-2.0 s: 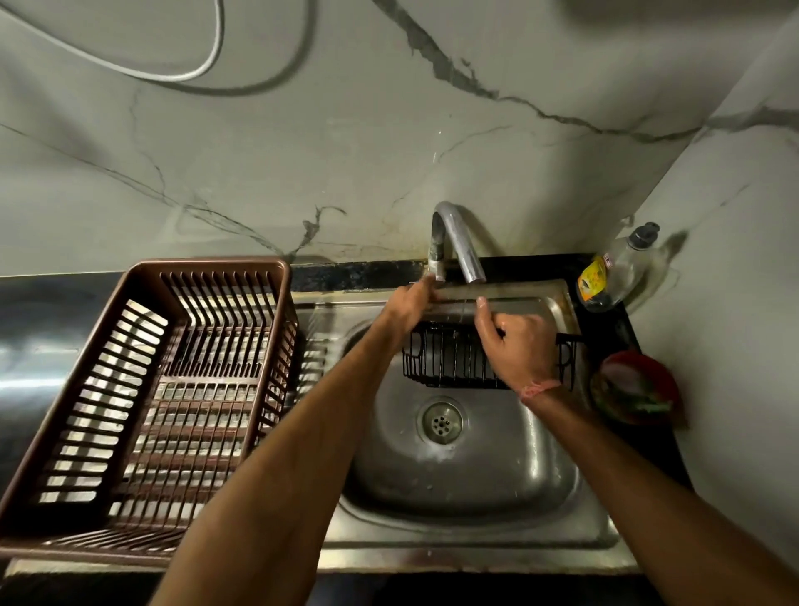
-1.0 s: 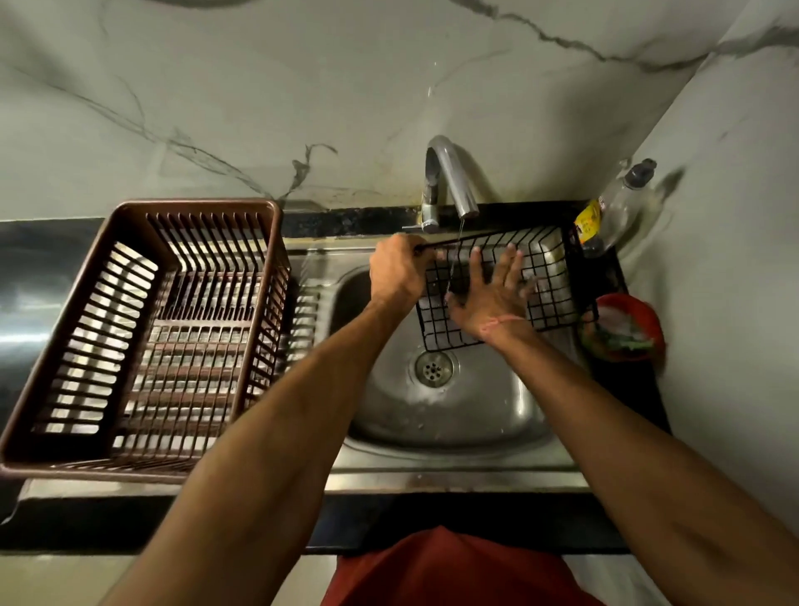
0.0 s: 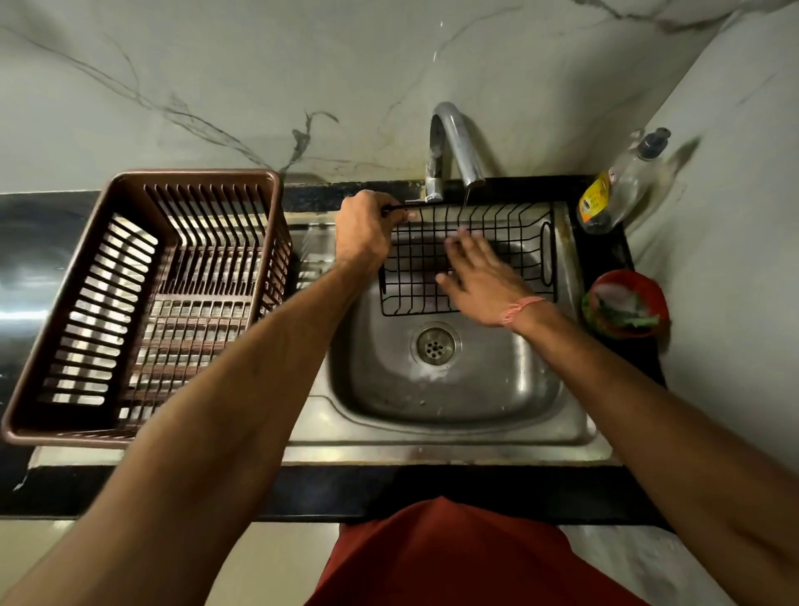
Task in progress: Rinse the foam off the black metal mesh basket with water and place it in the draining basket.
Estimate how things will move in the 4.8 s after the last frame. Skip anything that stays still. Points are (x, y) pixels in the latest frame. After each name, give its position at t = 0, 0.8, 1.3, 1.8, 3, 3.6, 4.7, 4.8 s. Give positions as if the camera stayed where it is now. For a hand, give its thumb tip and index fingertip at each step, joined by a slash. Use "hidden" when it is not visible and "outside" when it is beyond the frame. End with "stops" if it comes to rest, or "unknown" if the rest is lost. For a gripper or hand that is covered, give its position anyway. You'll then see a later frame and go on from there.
black wire mesh basket: (468, 259) (483, 254) (501, 265) (470, 278) (468, 256) (461, 255) (464, 279) (464, 281)
left hand: (406, 213)/(402, 212) (425, 204)/(414, 205) (452, 213)/(438, 209) (499, 186)/(465, 196) (474, 185)/(464, 209) (421, 188)/(406, 228) (466, 183)/(464, 203) (471, 178)/(472, 199)
right hand: (443, 274)/(455, 237) (433, 271)/(474, 230) (407, 302)/(423, 294) (503, 285)/(488, 260) (532, 168)/(508, 204) (496, 193)/(513, 232) (477, 188)/(479, 218) (474, 183)/(480, 216)

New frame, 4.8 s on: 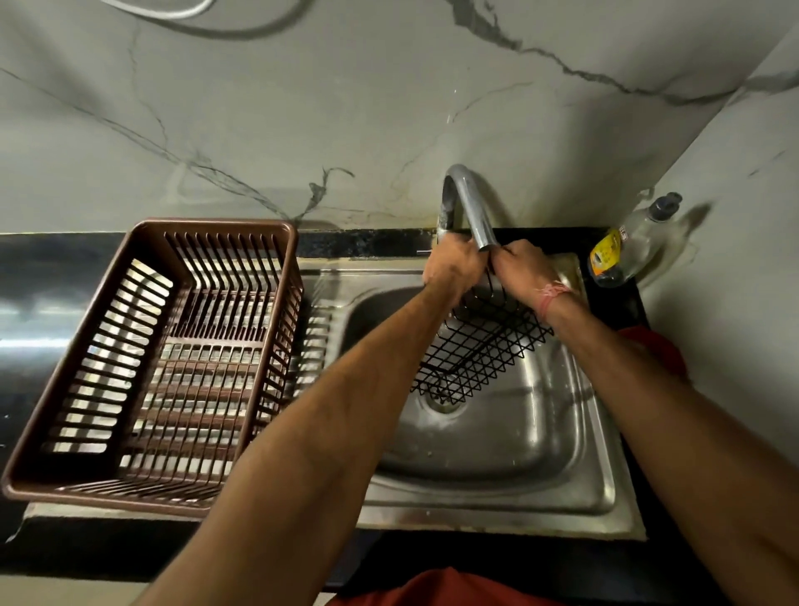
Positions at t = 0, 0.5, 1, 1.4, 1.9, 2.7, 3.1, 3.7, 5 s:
black wire mesh basket: (477, 342) (480, 318) (488, 344) (486, 333) (467, 355) (453, 379) (444, 397) stops
left hand: (483, 236)/(484, 256) (428, 258)/(422, 278) (480, 252)/(476, 262) (438, 249)/(455, 283) (440, 286)/(423, 290) (431, 326)/(418, 319) (423, 347)/(410, 342) (409, 335)/(393, 318) (438, 284)/(420, 246)
right hand: (487, 241)/(492, 273) (550, 268)/(547, 280) (467, 293)/(462, 279) (539, 256)/(521, 279) (479, 290)/(498, 283) (475, 327)/(494, 318) (463, 348)/(480, 340) (475, 330)/(485, 321) (504, 236)/(509, 223)

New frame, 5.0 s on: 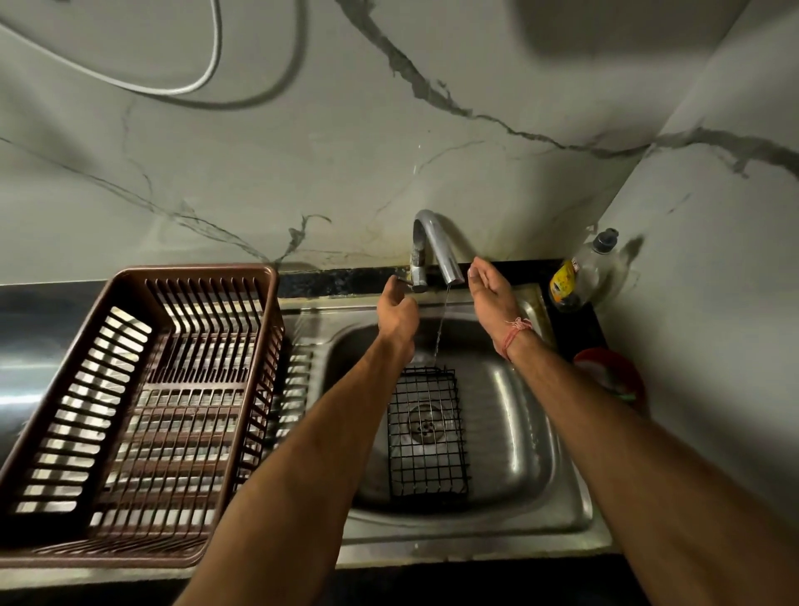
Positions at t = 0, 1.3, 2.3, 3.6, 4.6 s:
black wire mesh basket: (426, 434) (426, 434) (419, 400) (260, 356) (83, 369)
left hand: (413, 317)/(395, 283) (432, 414)/(376, 389) (424, 392)/(377, 369) (259, 338)/(211, 295) (73, 335)/(52, 307)
right hand: (470, 271)/(474, 259) (436, 396)/(468, 375) (425, 382)/(458, 360) (277, 316)/(344, 280) (99, 318)/(186, 280)

